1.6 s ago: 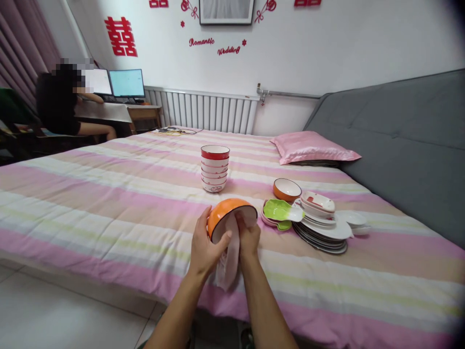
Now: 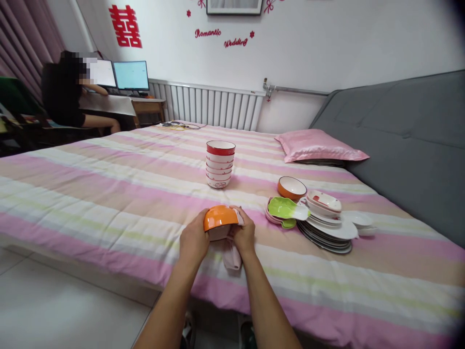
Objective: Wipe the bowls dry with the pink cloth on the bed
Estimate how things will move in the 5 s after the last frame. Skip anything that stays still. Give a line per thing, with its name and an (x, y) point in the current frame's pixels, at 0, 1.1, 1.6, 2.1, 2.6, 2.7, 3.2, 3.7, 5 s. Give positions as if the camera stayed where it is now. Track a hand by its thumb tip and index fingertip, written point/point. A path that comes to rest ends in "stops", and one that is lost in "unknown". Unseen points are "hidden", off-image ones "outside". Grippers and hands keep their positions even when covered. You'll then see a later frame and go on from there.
pink cloth: (232, 248) (229, 254) (229, 255) (222, 254) (226, 239) (229, 244) (231, 254) (225, 247) (218, 246)
left hand: (202, 229)/(209, 209) (216, 242)/(214, 214) (218, 232)/(215, 210) (211, 226)/(204, 206) (219, 227)/(205, 209) (224, 225)/(211, 207) (231, 227)/(222, 208) (214, 220)/(213, 209) (209, 218)/(206, 211)
right hand: (234, 224)/(229, 208) (223, 226)/(220, 213) (230, 217)/(231, 209) (218, 220)/(218, 216) (216, 224)/(214, 218) (223, 223)/(222, 218) (241, 221)/(238, 210) (227, 219)/(228, 215) (217, 223)/(219, 222)

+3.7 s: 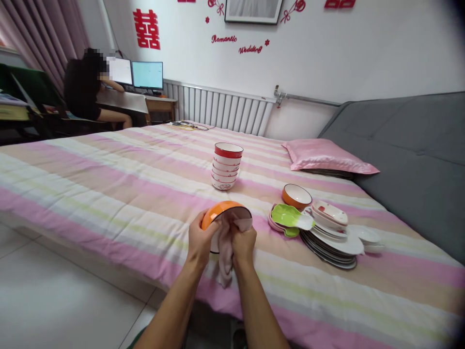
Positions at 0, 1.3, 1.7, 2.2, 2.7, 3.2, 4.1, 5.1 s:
right hand: (230, 220)/(232, 217) (220, 224)/(222, 223) (220, 224)/(222, 224) (221, 225)/(223, 223) (221, 225)/(222, 223) (231, 220)/(232, 218) (232, 219)/(232, 217) (225, 224)/(228, 219)

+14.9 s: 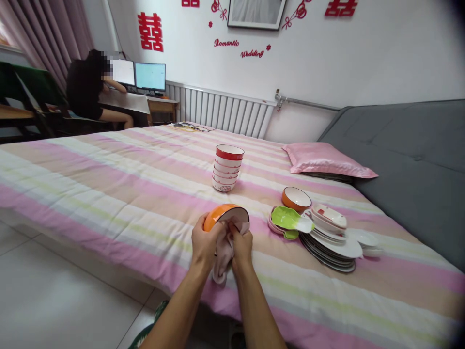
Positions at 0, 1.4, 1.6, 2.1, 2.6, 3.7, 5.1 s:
orange bowl with white interior: (226, 221) (226, 221) (226, 221) (225, 220) (210, 207) (236, 193) (257, 193)
pink cloth: (224, 251) (224, 251) (223, 250) (223, 246) (215, 231) (242, 213) (257, 209)
left hand: (221, 221)/(217, 213) (221, 221)/(217, 213) (220, 221)/(218, 214) (217, 216)/(217, 210) (201, 209)/(198, 196) unknown
right hand: (230, 222)/(230, 223) (230, 221)/(230, 222) (230, 221)/(230, 222) (229, 219)/(230, 218) (219, 205)/(220, 198) (253, 198)/(252, 193) (269, 191)/(267, 187)

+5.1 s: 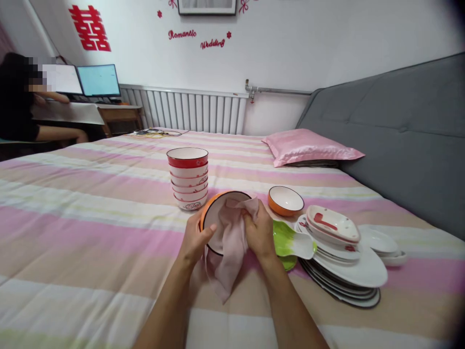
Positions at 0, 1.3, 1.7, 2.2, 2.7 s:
orange bowl with white interior: (227, 221) (217, 217) (225, 211) (233, 219) (233, 216)
pink cloth: (232, 244) (221, 248) (224, 250) (237, 259) (237, 252)
left hand: (218, 223)/(220, 200) (200, 223)/(203, 204) (215, 220)/(207, 200) (228, 222)/(228, 218) (222, 215)/(225, 220)
right hand: (246, 212)/(243, 205) (227, 213)/(223, 214) (228, 217)/(227, 212) (256, 216)/(249, 196) (254, 212)/(249, 193)

